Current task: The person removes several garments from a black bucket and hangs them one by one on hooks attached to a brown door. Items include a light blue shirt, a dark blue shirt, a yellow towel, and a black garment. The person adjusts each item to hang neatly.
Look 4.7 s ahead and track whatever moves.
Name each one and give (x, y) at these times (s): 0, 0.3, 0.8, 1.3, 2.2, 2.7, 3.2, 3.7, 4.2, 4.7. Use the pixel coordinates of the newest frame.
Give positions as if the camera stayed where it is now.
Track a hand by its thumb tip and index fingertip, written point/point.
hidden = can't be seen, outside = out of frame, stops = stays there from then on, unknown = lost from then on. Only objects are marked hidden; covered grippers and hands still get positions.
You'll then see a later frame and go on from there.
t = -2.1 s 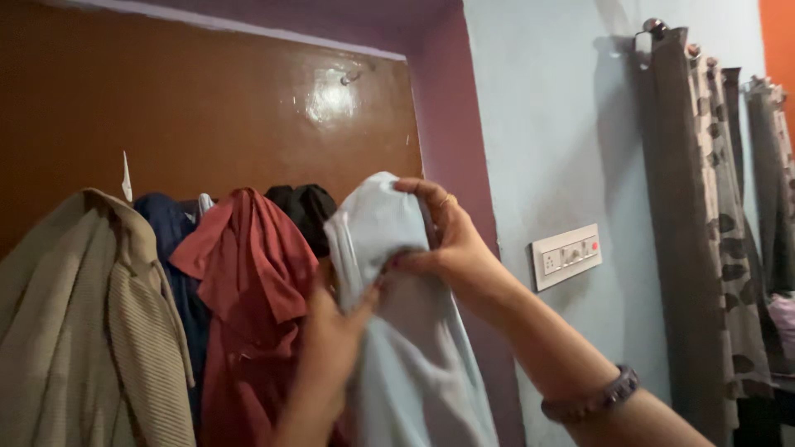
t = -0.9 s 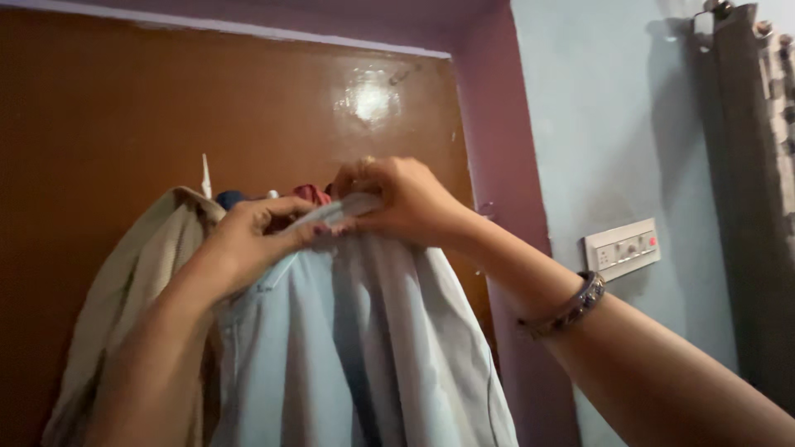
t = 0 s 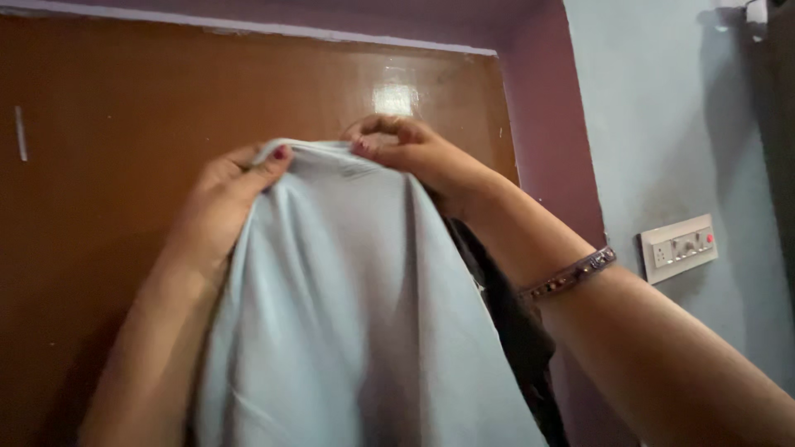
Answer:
light blue sweatshirt: (360, 317) (355, 334) (341, 358) (345, 335) (351, 326) (334, 322) (329, 333) (336, 336) stops
black shorts with white logo: (509, 317) (509, 317) (509, 317) (509, 317) (509, 317) (509, 317) (447, 251) (441, 304) (458, 319) (451, 310)
left hand: (285, 154)/(306, 171) (303, 194)/(295, 182) (288, 189)/(289, 193) (248, 194)/(258, 191) (287, 238)/(283, 230) (276, 220)/(270, 209) (277, 208)/(277, 200) (304, 181)/(306, 183) (301, 167)/(299, 162) (340, 197)/(333, 185)
right hand: (354, 146)/(347, 139) (363, 185)/(341, 182) (327, 194)/(317, 196) (319, 192)/(310, 190) (311, 230)/(311, 214) (305, 228)/(306, 215) (334, 200)/(334, 188) (345, 188)/(353, 170) (366, 179)/(358, 174) (363, 183)/(370, 176)

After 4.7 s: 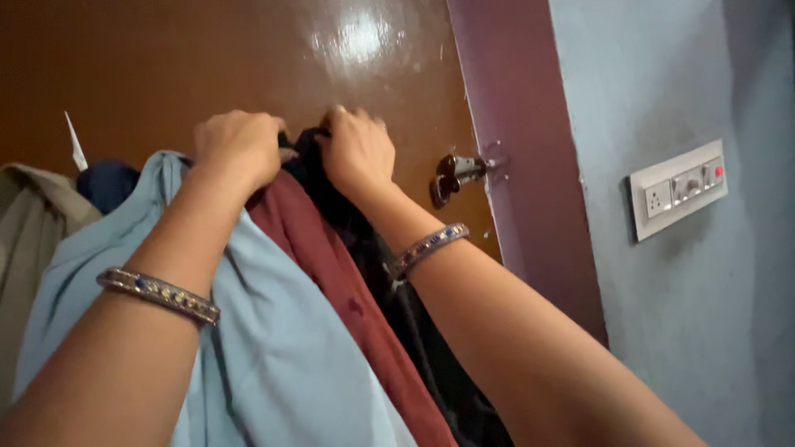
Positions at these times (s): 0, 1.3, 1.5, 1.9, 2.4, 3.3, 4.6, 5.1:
black shorts with white logo: (404, 310) (364, 262) (287, 248) (119, 302) (59, 353) outside (69, 380) (43, 325)
left hand: (292, 152)/(283, 137) (278, 45)/outside outside outside (15, 190)/(37, 161) (45, 136)/(64, 117) (143, 164)/(75, 146) (364, 151)/(346, 114)
right hand: (319, 134)/(327, 125) (305, 17)/(307, 17) (241, 10)/outside (169, 86)/(129, 79) (89, 142)/(102, 151) (96, 128)/(113, 136) (157, 215)/(145, 184) (393, 151)/(391, 123)

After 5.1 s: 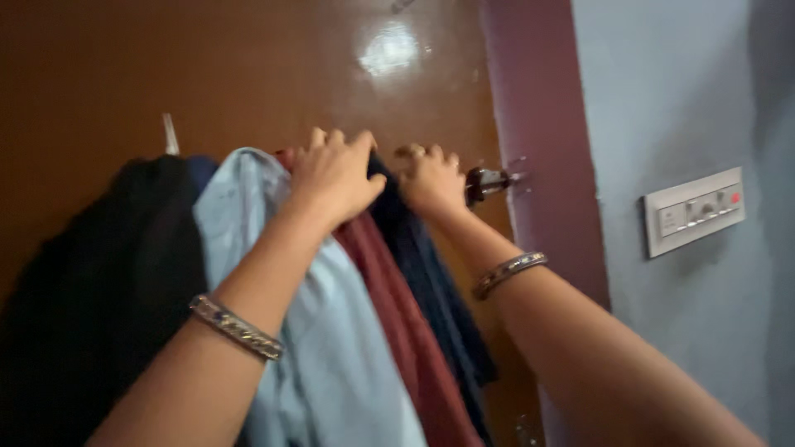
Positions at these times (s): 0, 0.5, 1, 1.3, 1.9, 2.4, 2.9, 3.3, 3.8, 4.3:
navy blue shirt: (435, 298) (428, 318) (431, 311) (428, 319) (448, 287) (454, 264) (275, 304) (238, 317) (244, 307) (247, 316)
left hand: (377, 177)/(364, 145) (380, 191)/(359, 150) (348, 181)/(330, 166) (332, 183)/(321, 166) (420, 172)/(408, 125) (321, 68)/(333, 26) (124, 91)/(169, 85) (163, 166)/(164, 169) (166, 155)/(172, 142) (195, 147)/(195, 148)
right hand: (403, 175)/(402, 151) (377, 210)/(376, 201) (364, 192)/(385, 181) (374, 174)/(388, 163) (440, 81)/(440, 80) (416, 41)/(410, 24) (281, 118)/(258, 100) (246, 157)/(247, 158) (257, 145)/(262, 139) (265, 139)/(270, 142)

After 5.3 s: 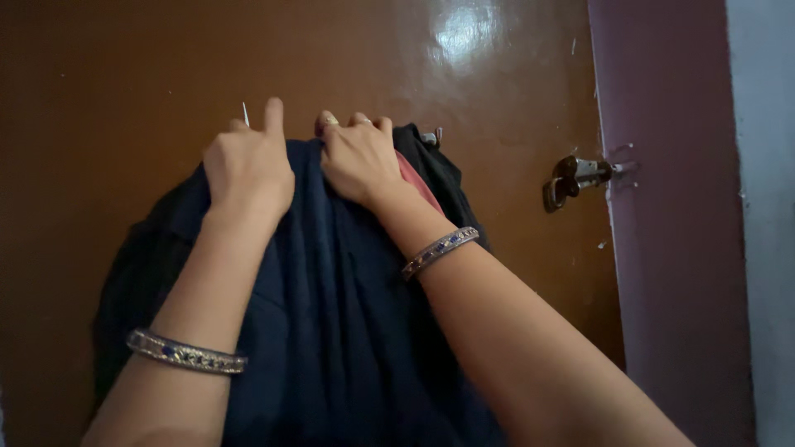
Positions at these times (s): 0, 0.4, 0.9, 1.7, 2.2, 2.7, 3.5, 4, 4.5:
navy blue shirt: (317, 317) (335, 326) (354, 331) (335, 276) stops
left hand: (269, 154)/(269, 107) (295, 178)/(293, 153) (334, 181)/(308, 139) (426, 186)/(416, 143) (429, 219)/(418, 201) (445, 253)/(448, 211) outside outside outside
right hand: (327, 146)/(322, 132) (335, 178)/(327, 135) (380, 184)/(378, 142) (432, 217)/(437, 195) (427, 238)/(432, 201) (441, 265)/(474, 228) outside outside outside

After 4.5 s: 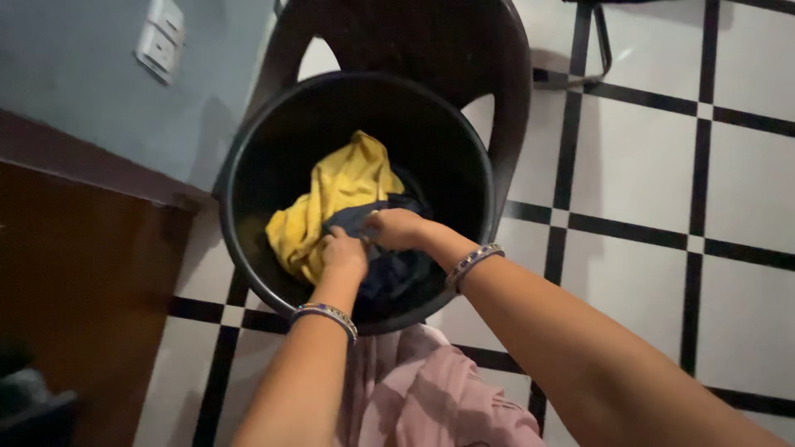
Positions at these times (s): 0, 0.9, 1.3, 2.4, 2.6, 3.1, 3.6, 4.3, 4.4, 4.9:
dark slate-grey garment: (379, 255) (255, 290) hidden hidden hidden hidden hidden hidden hidden hidden
left hand: (364, 249)/(361, 243) outside unknown
right hand: (365, 244)/(360, 232) (204, 117)/(290, 116) unknown

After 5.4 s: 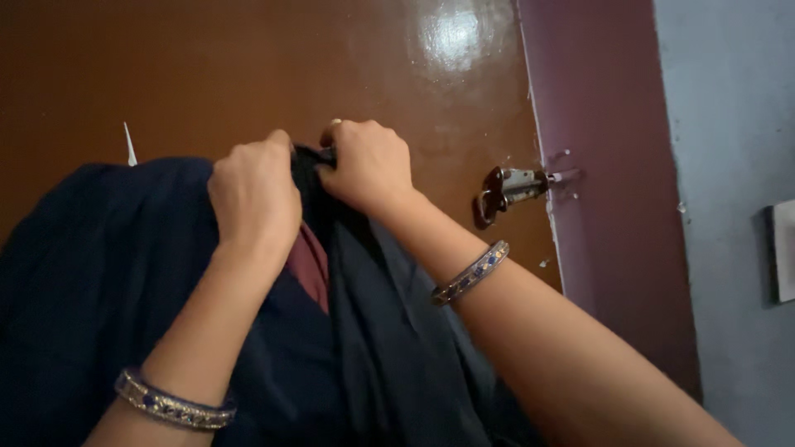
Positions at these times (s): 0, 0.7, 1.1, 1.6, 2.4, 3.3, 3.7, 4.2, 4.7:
navy blue shirt: (137, 292) (137, 292) (246, 341) (242, 354) outside stops
dark slate-grey garment: (410, 341) (421, 353) stops
left hand: (279, 167)/(282, 153) (282, 180)/(271, 161) (255, 205)/(258, 167) (258, 244)/(256, 211) (274, 219)/(280, 175) (300, 168)/(294, 147) (351, 207)/(347, 173) outside/(534, 386) outside
right hand: (328, 162)/(329, 145) (327, 167)/(324, 151) (299, 183)/(319, 169) (314, 192)/(319, 167) (306, 197)/(303, 181) (322, 184)/(324, 174) (360, 272)/(344, 225) outside outside

